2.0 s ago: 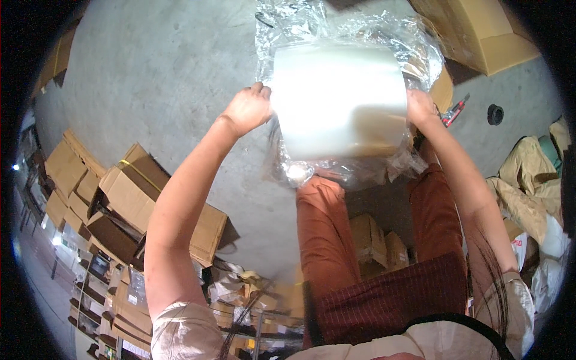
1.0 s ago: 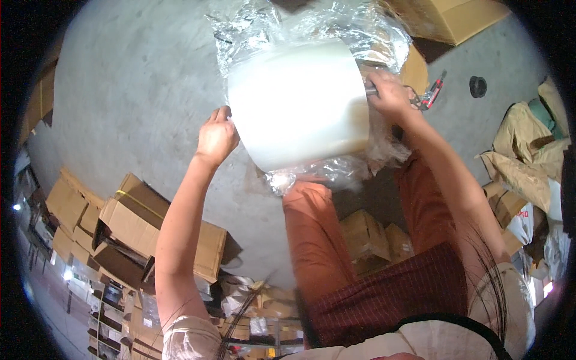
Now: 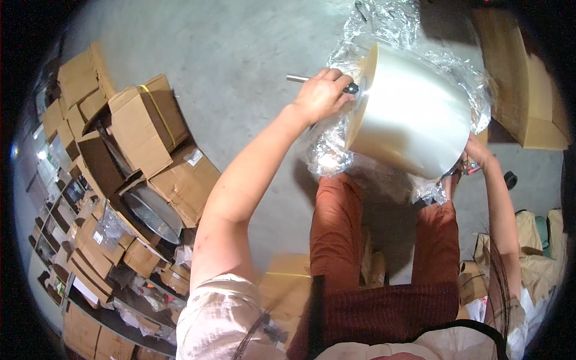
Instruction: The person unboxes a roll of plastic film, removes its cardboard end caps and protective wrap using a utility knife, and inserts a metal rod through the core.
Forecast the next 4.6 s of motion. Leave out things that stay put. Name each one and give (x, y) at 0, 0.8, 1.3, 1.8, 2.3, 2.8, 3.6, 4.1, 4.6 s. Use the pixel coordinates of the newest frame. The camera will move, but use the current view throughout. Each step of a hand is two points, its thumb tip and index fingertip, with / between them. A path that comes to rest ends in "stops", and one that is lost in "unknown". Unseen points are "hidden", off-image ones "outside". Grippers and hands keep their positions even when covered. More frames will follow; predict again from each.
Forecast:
roll of clear plastic film: (409, 112) (387, 105) (393, 111) (411, 112) (410, 110) (410, 111) (407, 108) (406, 118) (400, 118)
metal rod with collars: (300, 79) (439, 132) (299, 79) (302, 80) (302, 79) (301, 80) (319, 83) (319, 77) (318, 76)
left hand: (349, 96)/(350, 82) (336, 99)/(338, 83) (333, 99)/(341, 87) (343, 100)/(351, 85) (350, 99)/(357, 81) (344, 99)/(352, 84) (328, 90)/(325, 91) (348, 81)/(350, 91) (347, 78)/(347, 89)
right hand: (454, 140)/(450, 132) (435, 135)/(434, 124) (440, 141)/(441, 130) (448, 143)/(448, 134) (448, 142)/(448, 133) (448, 143)/(448, 136) (445, 67)/(439, 43) (354, 82)/(355, 71) (367, 93)/(369, 87)

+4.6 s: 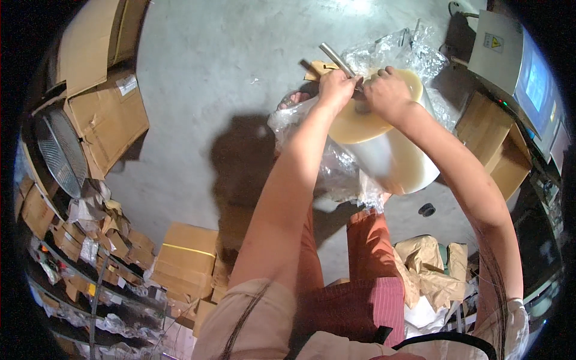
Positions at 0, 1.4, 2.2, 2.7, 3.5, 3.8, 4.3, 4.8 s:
roll of clear plastic film: (387, 135) (395, 136) (395, 138) (394, 136) (375, 120) (370, 120) (365, 122) (367, 126)
metal rod with collars: (336, 59) (338, 60) (344, 62) (337, 69) (338, 63) (331, 71) (325, 67) (325, 66)
left hand: (362, 78)/(351, 86) (365, 80)/(358, 85) (359, 78)/(362, 84) (329, 99)/(338, 82) (322, 75)/(332, 72) (313, 63)/(316, 62) (313, 68)/(307, 55) (306, 64)/(301, 55)
right hand: (372, 101)/(375, 97) (368, 105)/(368, 102) (369, 100)/(368, 95) (431, 179)/(438, 172) (400, 166)/(401, 162) (399, 169)/(400, 163) (393, 172)/(394, 169) (397, 175)/(397, 170)

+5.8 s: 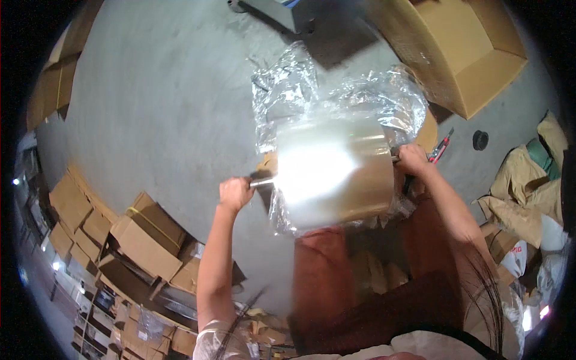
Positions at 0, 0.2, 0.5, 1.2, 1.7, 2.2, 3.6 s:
roll of clear plastic film: (334, 173) (340, 193) (386, 300) hidden hidden hidden hidden
metal rod with collars: (262, 182) (260, 208) (238, 329) hidden hidden hidden hidden
left hand: (251, 186)/(249, 184) (251, 214)/(248, 208) (234, 327)/(226, 316) unknown
right hand: (399, 162)/(402, 158) (411, 182)/(414, 179) (475, 270)/(477, 267) unknown

